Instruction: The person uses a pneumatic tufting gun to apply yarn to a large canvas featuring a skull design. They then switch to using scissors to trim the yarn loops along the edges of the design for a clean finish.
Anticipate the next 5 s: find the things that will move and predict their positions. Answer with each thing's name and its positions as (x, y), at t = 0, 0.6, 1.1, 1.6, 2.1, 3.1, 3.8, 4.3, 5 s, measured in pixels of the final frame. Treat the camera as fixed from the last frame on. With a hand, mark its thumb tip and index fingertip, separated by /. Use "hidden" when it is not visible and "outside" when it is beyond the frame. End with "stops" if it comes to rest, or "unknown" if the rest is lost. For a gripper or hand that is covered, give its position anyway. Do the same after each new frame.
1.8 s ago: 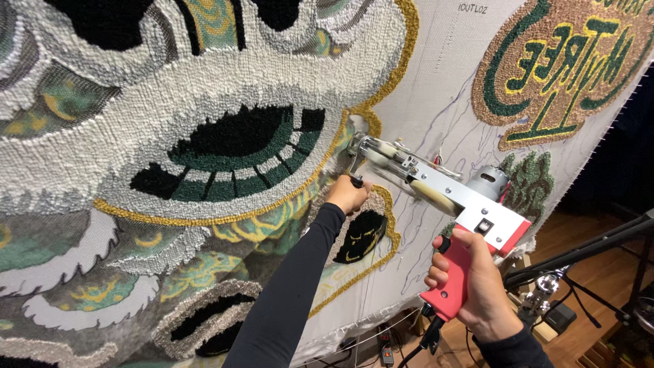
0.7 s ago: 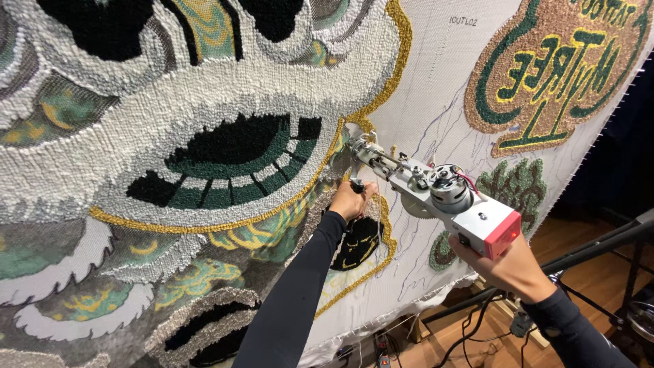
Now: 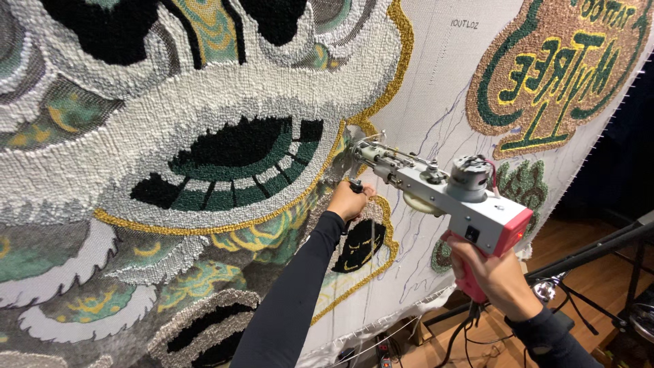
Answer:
silver and pink tufting gun: (448, 200) (462, 201) (451, 197) (434, 198) (433, 196) (441, 189) (441, 186) (437, 185) (436, 181)
left hand: (371, 189)/(374, 192) (373, 186)/(364, 197) (373, 184)/(364, 194) (372, 180)/(364, 191) (366, 178)/(361, 187) (365, 176)/(357, 185) (366, 175)/(358, 185) (361, 172)/(358, 179) (361, 169)/(358, 172)
right hand: (454, 242)/(458, 258) (459, 238)/(445, 248) (454, 242)/(455, 255) (452, 244)/(454, 230) (453, 243)/(458, 228) (457, 237)/(463, 210) (461, 233)/(464, 213) (457, 233)/(464, 213) (455, 231)/(460, 206)

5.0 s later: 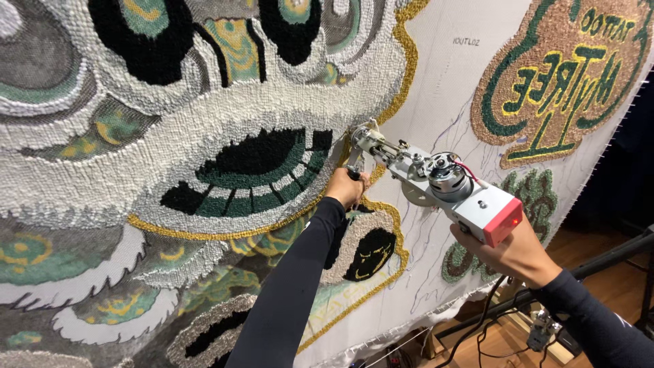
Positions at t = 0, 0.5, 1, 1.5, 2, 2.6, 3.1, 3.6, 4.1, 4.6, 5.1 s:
silver and pink tufting gun: (436, 187) (437, 185) (448, 190) (524, 211) (518, 230) (488, 251) (480, 252) (480, 248) (470, 237) (442, 229) (444, 220)
left hand: (365, 178)/(363, 181) (361, 177)/(366, 178) (367, 181)/(370, 185) (414, 205)/(421, 206) (416, 225)/(419, 224) (397, 241)/(398, 246) (389, 245)/(391, 249) (388, 245)/(381, 250) (383, 241)/(377, 245) (381, 219)/(375, 226) (379, 208)/(377, 211)
right hand: (454, 233)/(458, 209) (454, 232)/(460, 206) (459, 236)/(463, 218) (543, 264)/(503, 243) (538, 282)/(499, 266) (502, 294)/(476, 280) (493, 296)/(480, 289) (491, 287)/(477, 288) (481, 275)/(467, 272) (445, 263)/(438, 264) (445, 257)/(441, 261)

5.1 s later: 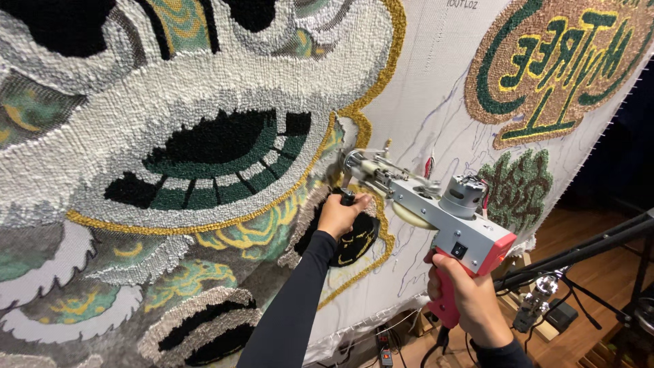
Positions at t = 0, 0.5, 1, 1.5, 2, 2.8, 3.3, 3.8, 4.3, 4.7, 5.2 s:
silver and pink tufting gun: (439, 215) (443, 209) (443, 206) (437, 206) (433, 201) (443, 196) (448, 196) (436, 195) (424, 191) (427, 192) (460, 185)
left hand: (369, 198)/(368, 201) (369, 189)/(364, 200) (368, 186)/(365, 194) (370, 182)/(366, 192) (367, 179)/(361, 193) (366, 176)/(359, 189) (366, 174)/(357, 186) (365, 172)/(359, 182) (362, 170)/(358, 179) (366, 167)/(359, 187) (365, 169)/(360, 181)
right hand: (439, 257)/(434, 261) (441, 252)/(439, 257) (442, 249)/(436, 253) (439, 249)/(434, 243) (437, 243)/(439, 245) (444, 240)/(445, 252) (445, 238)/(442, 246) (444, 242)/(441, 240) (442, 239)/(445, 221) (444, 241)/(448, 223) (458, 229)/(456, 241)

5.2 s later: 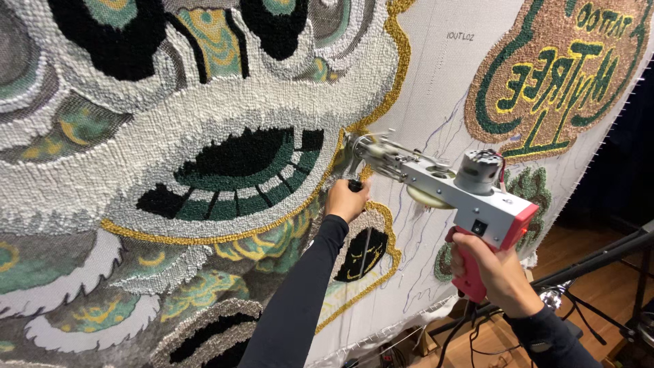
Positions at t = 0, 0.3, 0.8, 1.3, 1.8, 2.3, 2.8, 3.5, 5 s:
silver and pink tufting gun: (459, 196) (445, 197) (430, 189) (439, 183) (438, 186) (442, 187) (497, 202) (516, 236) (480, 252)
left hand: (368, 183)/(363, 195) (370, 179)/(365, 195) (369, 177)/(363, 182) (369, 175)/(363, 188) (365, 174)/(362, 186) (368, 174)/(363, 188) (400, 200)/(401, 204) (402, 229)/(409, 230) (388, 243)/(388, 247)
right hand: (460, 238)/(458, 249) (453, 240)/(453, 243) (461, 237)/(472, 223) (458, 233)/(463, 211) (456, 233)/(460, 218) (458, 237)/(465, 220) (516, 251)/(486, 234) (536, 290)/(498, 272) (496, 295)/(484, 293)

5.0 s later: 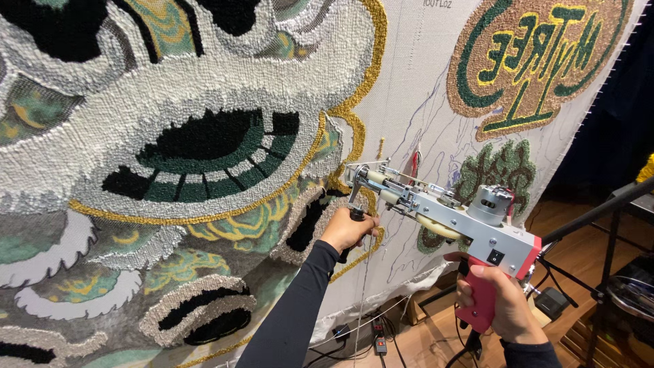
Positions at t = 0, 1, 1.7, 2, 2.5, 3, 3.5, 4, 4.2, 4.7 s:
silver and pink tufting gun: (464, 227) (449, 219) (423, 201) (428, 203) (428, 202) (429, 197) (430, 191) (435, 185) (436, 184) (440, 175)
left hand: (375, 221)/(376, 225) (366, 213)/(366, 218) (360, 201)/(359, 205) (360, 204)/(356, 210) (356, 206)/(354, 209) (357, 191)/(350, 201) (358, 182)/(351, 197) (359, 176)/(354, 189) (359, 175)/(352, 189) (360, 165)/(355, 176)
right hand: (477, 268)/(467, 266) (457, 259)/(434, 251) (428, 238)/(416, 237) (430, 240)/(418, 239) (430, 239)/(419, 241) (429, 234)/(427, 240) (431, 230)/(429, 234) (434, 223)/(425, 226) (434, 222)/(425, 227) (438, 215)/(430, 221)

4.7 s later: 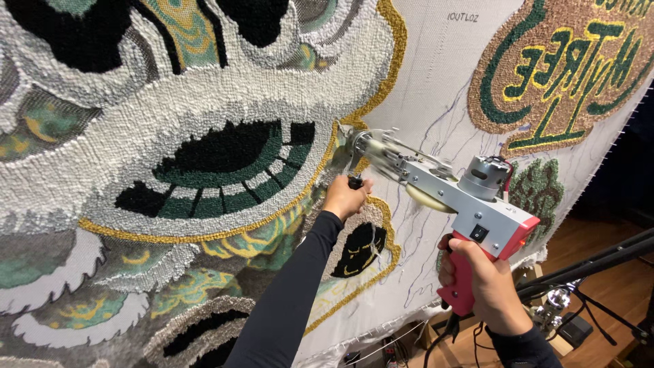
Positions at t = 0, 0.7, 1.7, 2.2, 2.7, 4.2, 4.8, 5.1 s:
silver and pink tufting gun: (458, 197) (465, 196) (529, 223) (511, 230) (512, 223) (479, 205) (445, 201) (450, 201)
left hand: (372, 181)/(366, 192) (376, 176)/(369, 190) (417, 210)/(411, 212) (413, 220)/(411, 220) (408, 224)/(409, 225) (396, 203)/(393, 210) (387, 189)/(384, 197) (383, 188)/(382, 193)
right hand: (456, 243)/(446, 248) (462, 242)/(445, 237) (556, 291)/(507, 267) (534, 288)/(492, 273) (541, 280)/(502, 268) (492, 255)/(473, 247) (467, 250)/(458, 245) (466, 247)/(458, 246)

